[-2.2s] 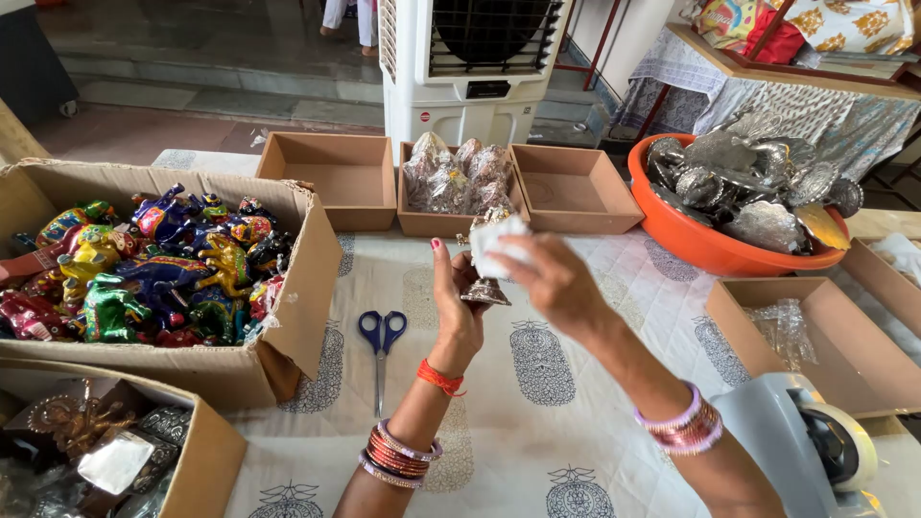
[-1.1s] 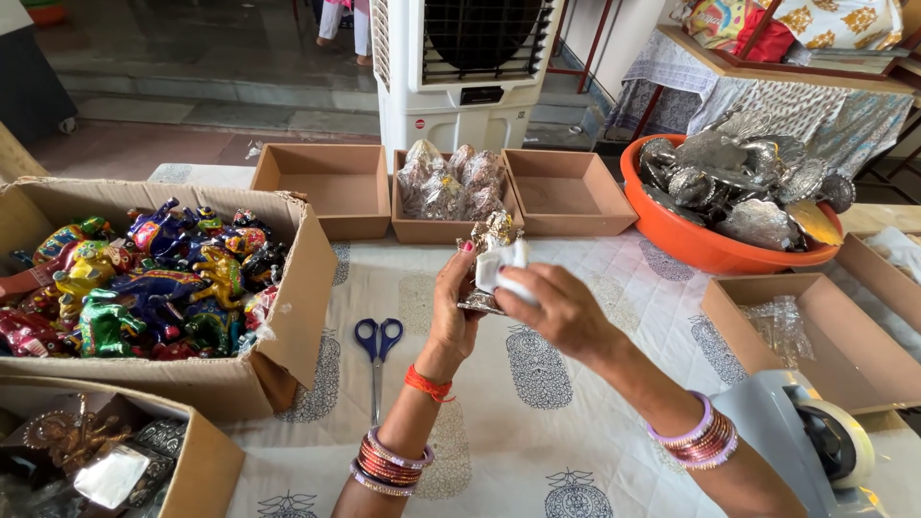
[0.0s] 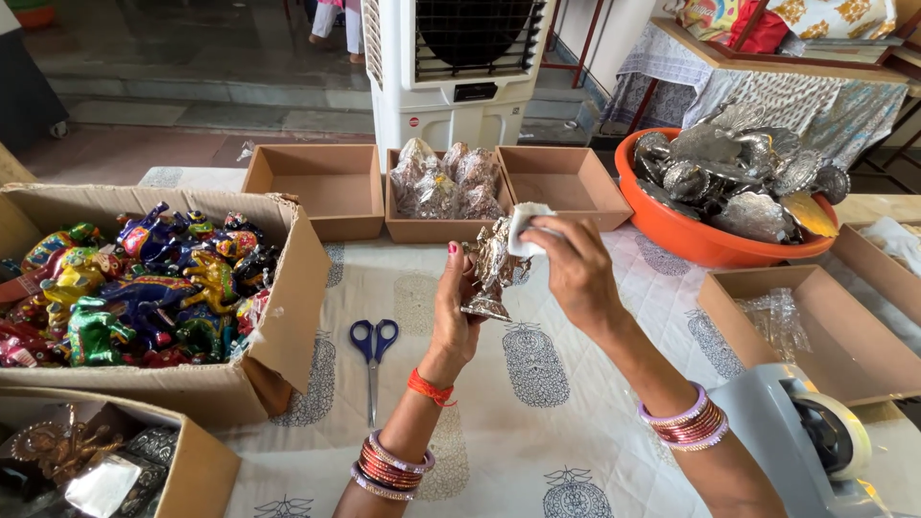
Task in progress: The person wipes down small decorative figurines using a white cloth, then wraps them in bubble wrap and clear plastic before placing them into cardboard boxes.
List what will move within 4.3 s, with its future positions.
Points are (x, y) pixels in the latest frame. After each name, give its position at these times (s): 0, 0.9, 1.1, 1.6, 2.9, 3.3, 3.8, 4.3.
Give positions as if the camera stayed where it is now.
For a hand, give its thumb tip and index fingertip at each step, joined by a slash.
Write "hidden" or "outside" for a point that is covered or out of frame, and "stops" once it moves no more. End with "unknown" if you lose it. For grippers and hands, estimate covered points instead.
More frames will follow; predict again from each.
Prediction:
small silver deity figurine: (491, 269) (481, 268) (487, 282) (495, 274) (476, 277) (470, 267) stops
white wiping cloth: (527, 229) (502, 260) (494, 249) (507, 225) (479, 254) (472, 263) (491, 255) (489, 257)
left hand: (449, 247)/(488, 266) (444, 248)/(490, 260) (444, 252)/(496, 267) (444, 256)/(481, 288) (432, 256)/(469, 273) (424, 253)/(467, 260) (428, 254)/(461, 279) (430, 256)/(466, 270)
right hand: (543, 243)/(528, 233) (517, 277)/(506, 265) (515, 262)/(500, 251) (527, 240)/(506, 234) (482, 277)/(464, 265) (488, 279)/(463, 267) (508, 269)/(487, 253) (505, 270)/(494, 253)

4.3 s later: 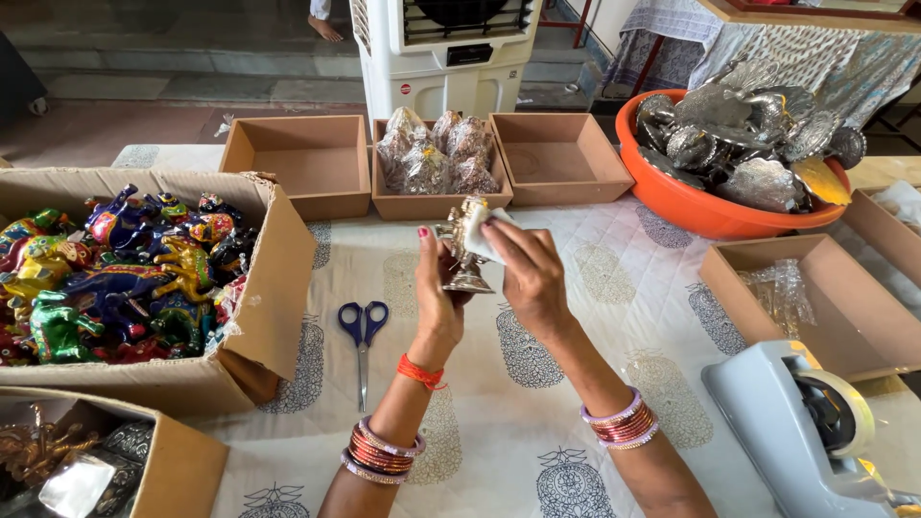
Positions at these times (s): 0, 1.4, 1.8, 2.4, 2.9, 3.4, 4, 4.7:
small silver deity figurine: (465, 246) (485, 273) (485, 273) (479, 268) (458, 258) (461, 247) (455, 242) (481, 265)
white wiping cloth: (484, 232) (501, 240) (492, 238) (489, 237) (472, 236) (463, 247) (465, 250) (498, 227)
left hand: (421, 233)/(460, 246) (440, 241)/(475, 269) (435, 243)/(481, 269) (428, 240)/(473, 270) (412, 237)/(467, 252) (407, 234)/(463, 236) (398, 236)/(454, 238) (432, 239)/(467, 268)
right hand: (500, 245)/(488, 227) (528, 246)/(499, 235) (509, 245)/(498, 234) (516, 250)/(491, 229) (499, 259)/(472, 238) (485, 261)/(461, 249) (488, 262)/(467, 254) (521, 240)/(502, 228)

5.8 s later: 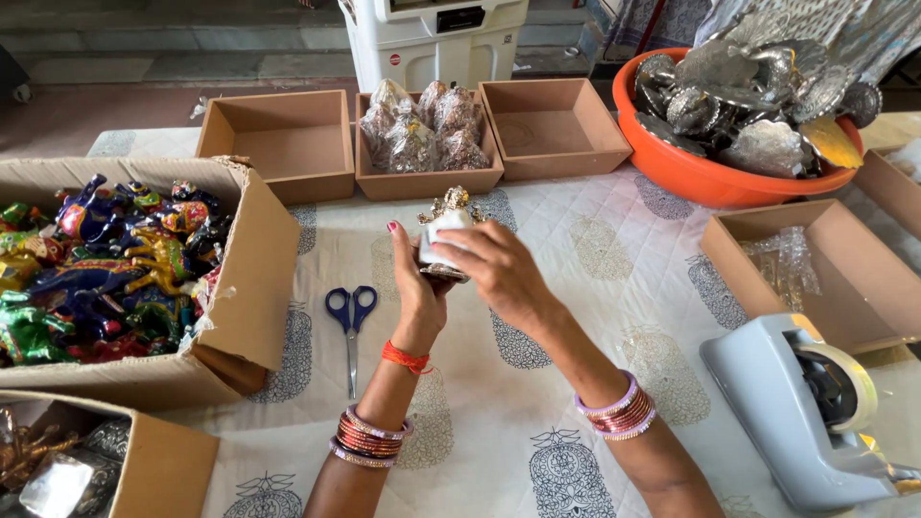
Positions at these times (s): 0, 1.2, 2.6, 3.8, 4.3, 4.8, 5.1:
white wiping cloth: (446, 237) (476, 214) (488, 210) (466, 229) (468, 214) (477, 211) (446, 236)
left hand: (389, 230)/(444, 228) (390, 218)/(448, 231) (417, 218)/(456, 237) (402, 221)/(438, 239) (404, 223)/(443, 242) (411, 222)/(451, 242) (401, 226)/(444, 232)
right hand: (461, 258)/(434, 248) (492, 230)/(476, 215) (513, 220)/(493, 217) (487, 235)/(469, 226) (495, 220)/(476, 215) (501, 217)/(482, 212) (470, 246)/(446, 242)

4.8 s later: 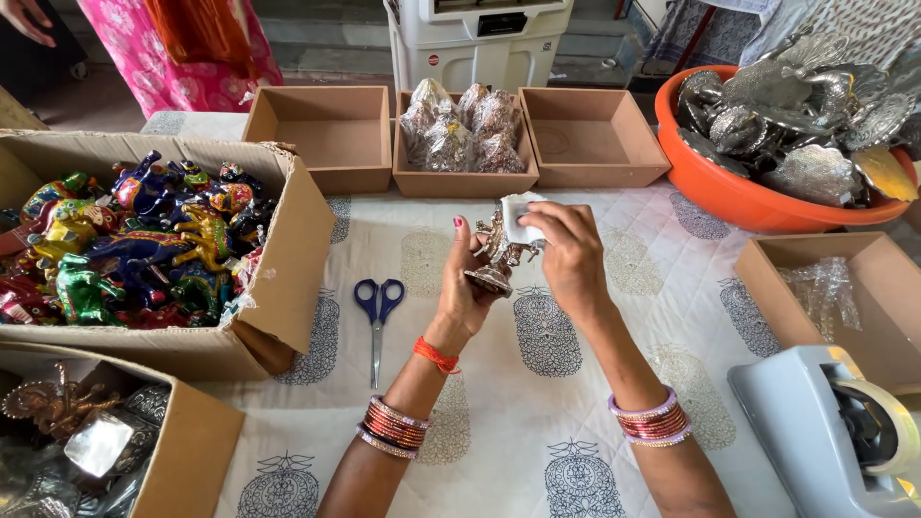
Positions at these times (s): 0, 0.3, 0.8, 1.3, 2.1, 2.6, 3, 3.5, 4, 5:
small silver deity figurine: (499, 249) (486, 249) (492, 260) (491, 251) (472, 242) (495, 269) (485, 271) (497, 267) (481, 245) (478, 250)
white wiping cloth: (521, 217) (487, 239) (505, 229) (514, 221) (487, 241) (513, 232) (494, 250) (509, 236) (515, 220) (480, 247)
left hand: (455, 222)/(491, 245) (445, 226)/(485, 235) (448, 227)/(484, 248) (448, 224)/(482, 245) (432, 224)/(470, 238) (458, 225)/(491, 255) (452, 227)/(492, 252) (454, 227)/(496, 258) (430, 226)/(477, 243) (433, 228)/(480, 242)
right hand: (544, 225)/(526, 218) (510, 250)/(487, 244) (526, 239)/(510, 232) (540, 231)/(519, 224) (510, 252)/(489, 250) (528, 241)/(508, 232) (516, 261)/(491, 255) (533, 243)/(512, 234) (548, 234)/(520, 212) (510, 265)/(473, 252)

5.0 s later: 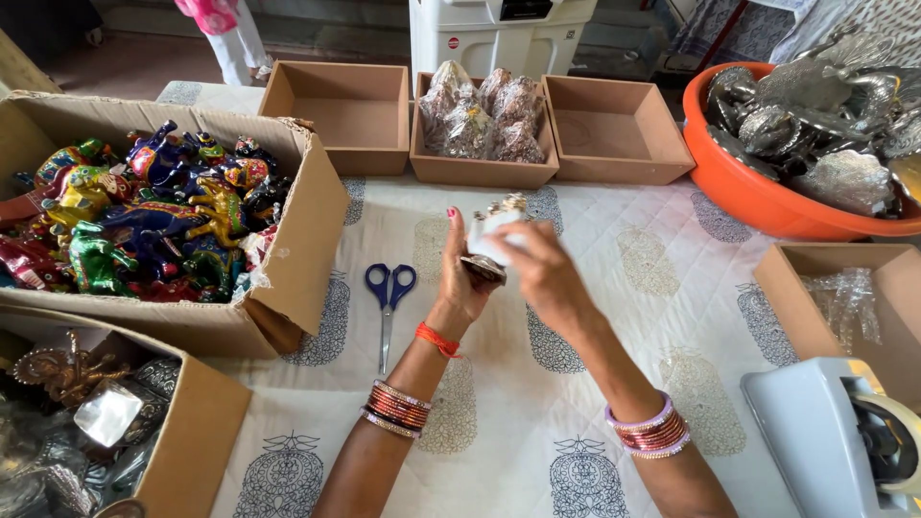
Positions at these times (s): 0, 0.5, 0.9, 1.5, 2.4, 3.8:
white wiping cloth: (495, 236) (495, 229) (488, 241) (501, 253) (508, 252) (514, 270)
left hand: (448, 215)/(495, 231) (435, 213)/(483, 229) (448, 220)/(496, 231) (448, 229)/(477, 238) (457, 230)/(469, 225) (478, 236)/(484, 234)
right hand: (525, 256)/(488, 241) (524, 261)/(487, 241) (511, 260)/(484, 253) (520, 258)/(497, 248) (526, 263)/(506, 252) (528, 282)/(517, 263)

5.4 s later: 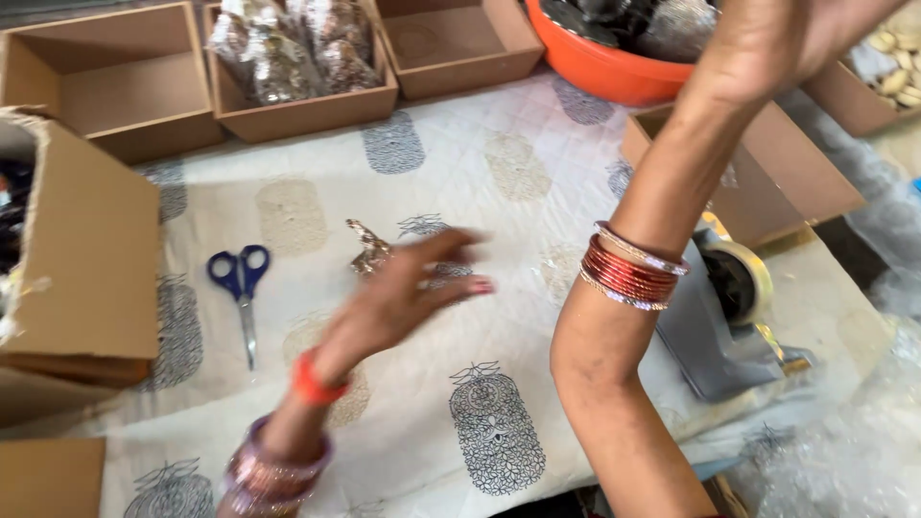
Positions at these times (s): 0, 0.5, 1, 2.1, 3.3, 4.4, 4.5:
left hand: (468, 277)/(461, 244) (544, 317)/(558, 318) (516, 304)/(532, 293) (534, 251)/(554, 226) (484, 246)/(515, 227) (533, 287)/(551, 266) (533, 289)/(564, 278)

